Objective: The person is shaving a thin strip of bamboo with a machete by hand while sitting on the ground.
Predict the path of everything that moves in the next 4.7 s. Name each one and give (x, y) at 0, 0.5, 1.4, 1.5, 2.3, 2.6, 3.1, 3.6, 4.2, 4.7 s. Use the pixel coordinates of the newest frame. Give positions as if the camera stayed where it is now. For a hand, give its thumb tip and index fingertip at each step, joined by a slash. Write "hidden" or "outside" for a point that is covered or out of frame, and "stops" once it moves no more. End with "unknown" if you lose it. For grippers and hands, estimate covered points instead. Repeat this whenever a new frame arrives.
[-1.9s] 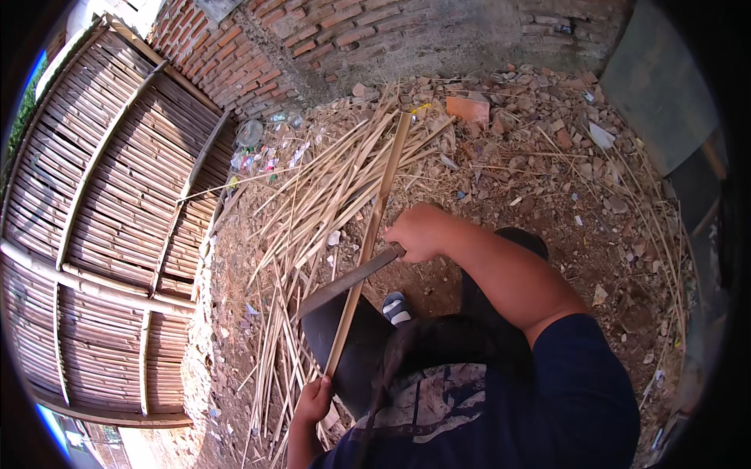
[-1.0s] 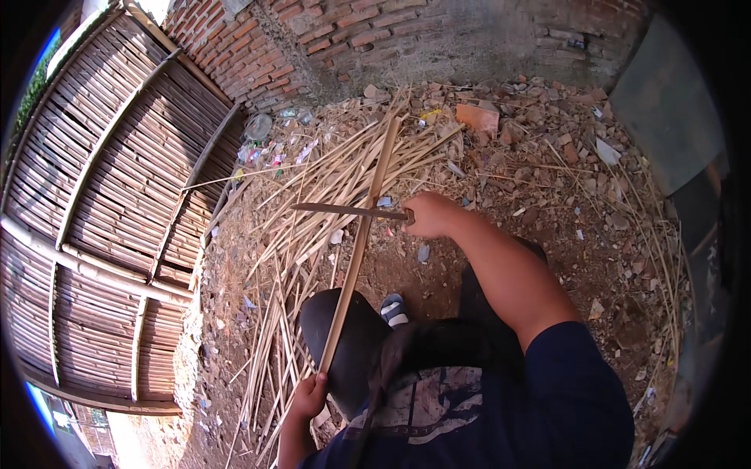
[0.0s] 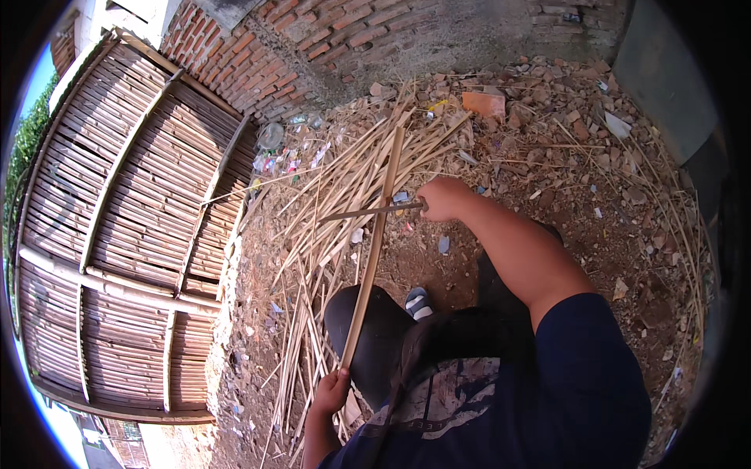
dark steel machete: (372, 211) (371, 208) (394, 267) (389, 207) (397, 153) (364, 251) (364, 222) (373, 215) (373, 280) (380, 273)
long flat bamboo strip: (377, 244) (374, 243) (391, 249) (377, 251) (375, 253) (373, 248) (370, 245) (377, 243) (384, 249) (387, 250)
left hand: (345, 369)/(349, 386) (349, 369)/(351, 387) (357, 374)/(361, 391) (354, 375)/(359, 393) (354, 378)/(358, 397) (353, 377)/(357, 386) (364, 377)/(349, 385) (355, 373)/(350, 385) stops
right hand: (428, 215)/(429, 208) (426, 217)/(426, 209) (431, 226)/(427, 217) (436, 207)/(435, 197) (435, 187)/(438, 167) (415, 243)/(420, 229) (418, 232)/(415, 219) (426, 231)/(424, 212) (429, 260)/(427, 241) (434, 257)/(428, 240)

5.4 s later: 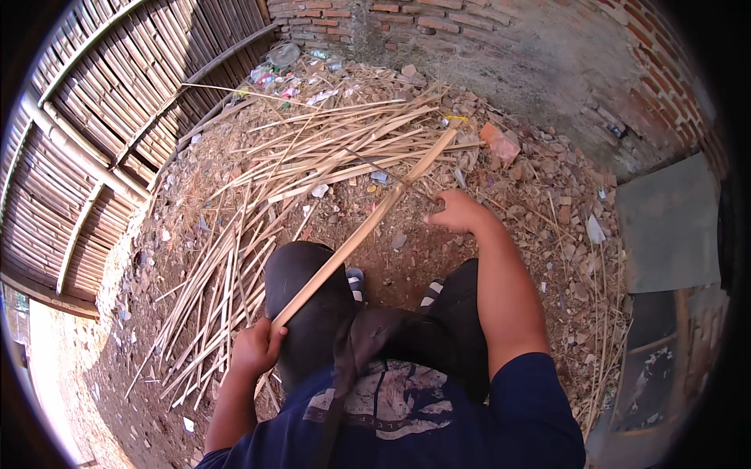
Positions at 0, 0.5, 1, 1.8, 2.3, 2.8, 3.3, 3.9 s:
dark steel machete: (393, 176) (387, 175) (403, 161) (350, 225) (353, 209) (368, 195) (378, 186) (351, 207)
long flat bamboo strip: (370, 225) (366, 220) (362, 215) (364, 213) (356, 203) (361, 211) stops
right hand: (422, 228)/(428, 210) (418, 224)/(427, 211) (420, 215)/(430, 211) (402, 248)/(407, 229) (405, 242)/(413, 225) (410, 237)/(417, 221) (414, 233)/(420, 217) (399, 247)/(404, 228)

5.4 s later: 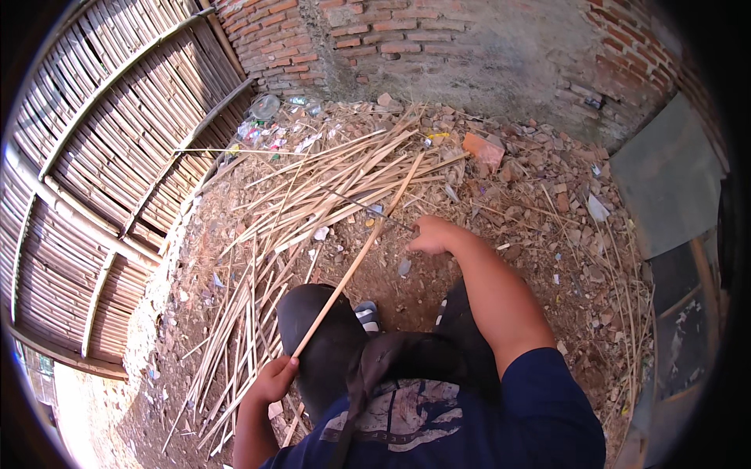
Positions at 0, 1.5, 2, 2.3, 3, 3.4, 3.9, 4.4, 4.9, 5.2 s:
dark steel machete: (370, 210) (364, 224) (354, 244) (353, 233) (356, 231) (359, 235) (357, 231) stops
right hand: (408, 253)/(414, 236) (401, 271)/(401, 252) (401, 270)/(402, 249) (401, 265)/(403, 243) (402, 263)/(404, 240) (404, 265)/(404, 245) (402, 262)/(405, 243) stops

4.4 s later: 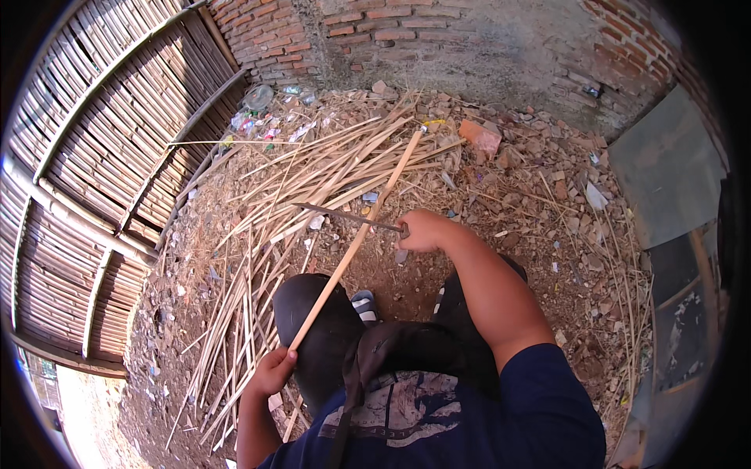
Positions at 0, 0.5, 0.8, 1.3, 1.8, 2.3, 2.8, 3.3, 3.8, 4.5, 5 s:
dark steel machete: (351, 217) (352, 212) (355, 214) (358, 211) (379, 176) (354, 208) (342, 231) (356, 199) (349, 214) stops
right hand: (398, 247)/(402, 229) (401, 248)/(402, 228) (403, 247)/(404, 226) (404, 244)/(405, 225) (414, 220)/(421, 213) (402, 240)/(405, 226) (396, 250)/(398, 235) (402, 236)/(408, 223) (397, 243)/(401, 229) stops

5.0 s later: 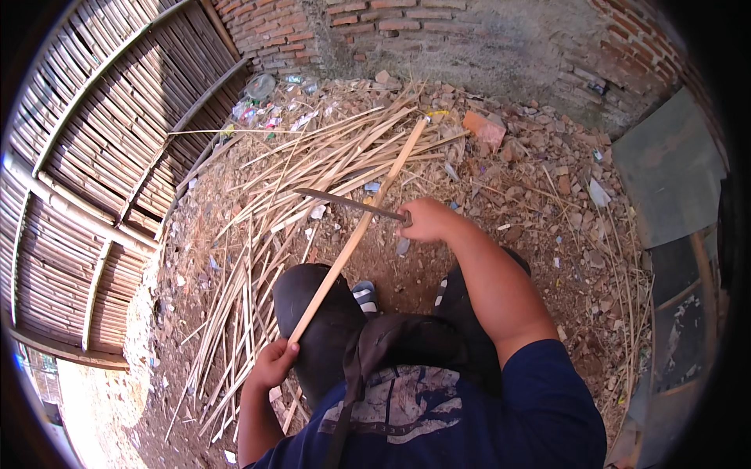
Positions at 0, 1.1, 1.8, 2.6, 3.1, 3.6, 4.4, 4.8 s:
dark steel machete: (351, 204) (350, 202) (358, 204) (351, 227) (346, 237) (346, 230) (348, 226) (351, 225)
right hand: (401, 236)/(403, 221) (400, 237)/(403, 223) (406, 235)/(409, 222) (405, 246)/(409, 228) (401, 252)/(405, 231) (401, 250)/(403, 228) stops

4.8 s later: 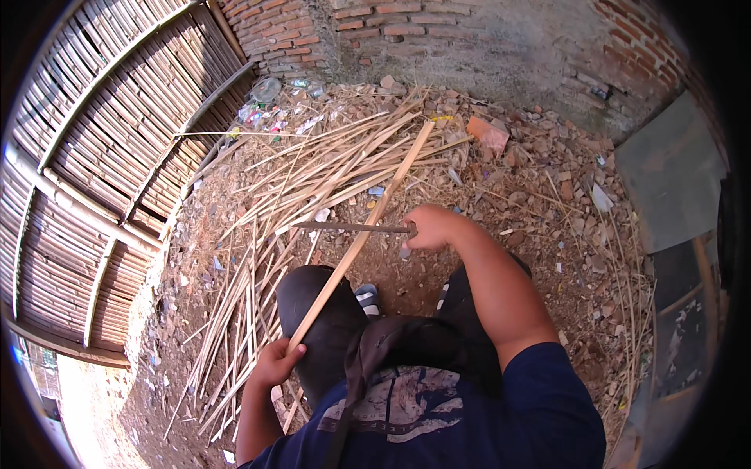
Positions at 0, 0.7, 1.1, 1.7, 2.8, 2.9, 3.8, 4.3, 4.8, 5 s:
dark steel machete: (354, 227) (352, 226) (352, 225) (352, 225) (350, 223) (349, 224) (362, 206) (358, 212) (364, 202) (344, 239)

